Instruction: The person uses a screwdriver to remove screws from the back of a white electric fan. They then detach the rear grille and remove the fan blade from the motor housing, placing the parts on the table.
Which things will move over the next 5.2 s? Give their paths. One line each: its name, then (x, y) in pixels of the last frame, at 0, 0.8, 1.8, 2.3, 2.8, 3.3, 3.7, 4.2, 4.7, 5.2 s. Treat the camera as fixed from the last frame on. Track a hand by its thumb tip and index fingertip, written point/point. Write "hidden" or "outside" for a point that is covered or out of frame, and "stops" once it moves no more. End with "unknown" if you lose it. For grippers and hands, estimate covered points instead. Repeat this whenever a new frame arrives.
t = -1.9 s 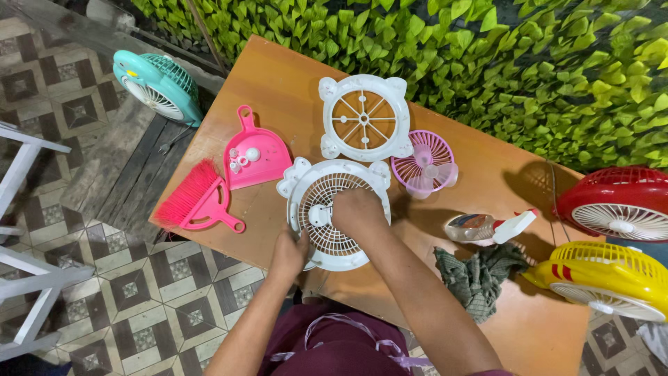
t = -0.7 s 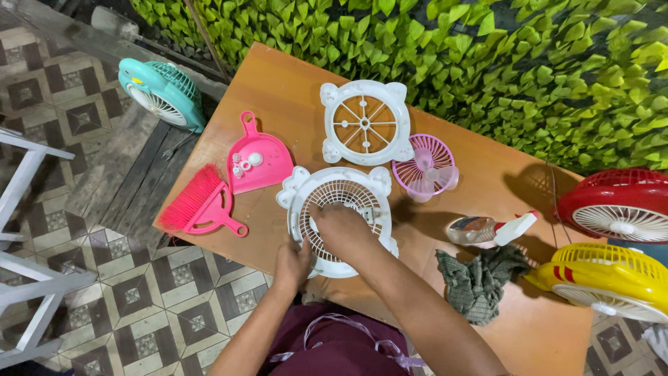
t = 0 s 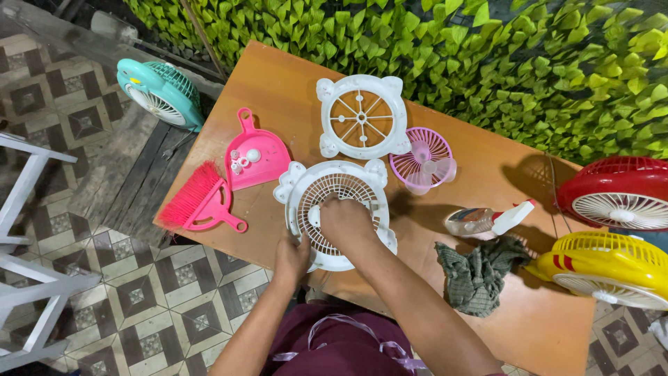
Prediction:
yellow and black screwdriver: hidden hidden hidden hidden hidden (319, 210) (347, 209) (347, 223) (334, 225) hidden
right hand: (320, 215)/(332, 209) (316, 219)/(322, 201) (308, 214)/(325, 205) (320, 211)/(324, 209) (308, 206)/(326, 200) (308, 209)/(317, 201) (335, 208)/(339, 205) (337, 222)/(342, 221) (326, 224)/(331, 222) (306, 230)/(321, 221)

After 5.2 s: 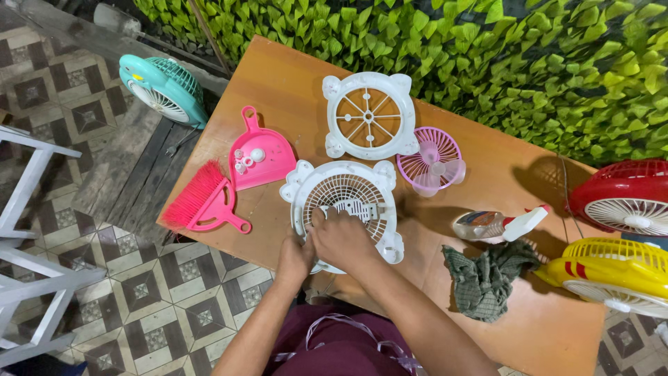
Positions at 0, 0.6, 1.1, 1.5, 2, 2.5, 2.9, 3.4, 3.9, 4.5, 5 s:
right hand: (310, 230)/(325, 220) (327, 232)/(327, 222) (329, 233)/(334, 221) (316, 236)/(321, 225) (326, 224)/(335, 219) (315, 220)/(332, 216) (330, 230)/(327, 214) (325, 228)/(326, 213) (315, 232)/(319, 212) (310, 227)/(323, 218) (308, 231)/(324, 222)

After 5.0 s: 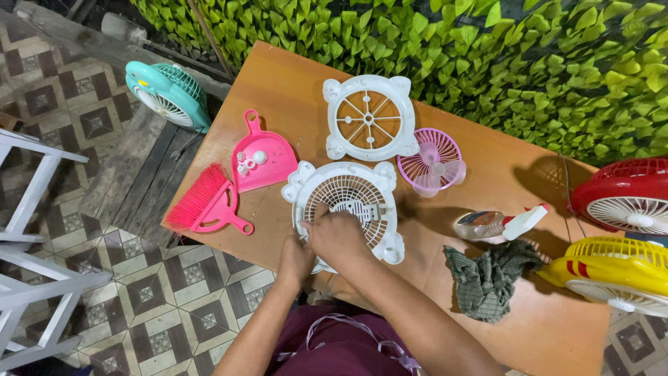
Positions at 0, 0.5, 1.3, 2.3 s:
yellow and black screwdriver: hidden hidden (377, 209) (365, 238)
right hand: (310, 231)/(326, 222) (315, 232)/(313, 220) (371, 216)/(372, 208) (360, 241)/(362, 233)

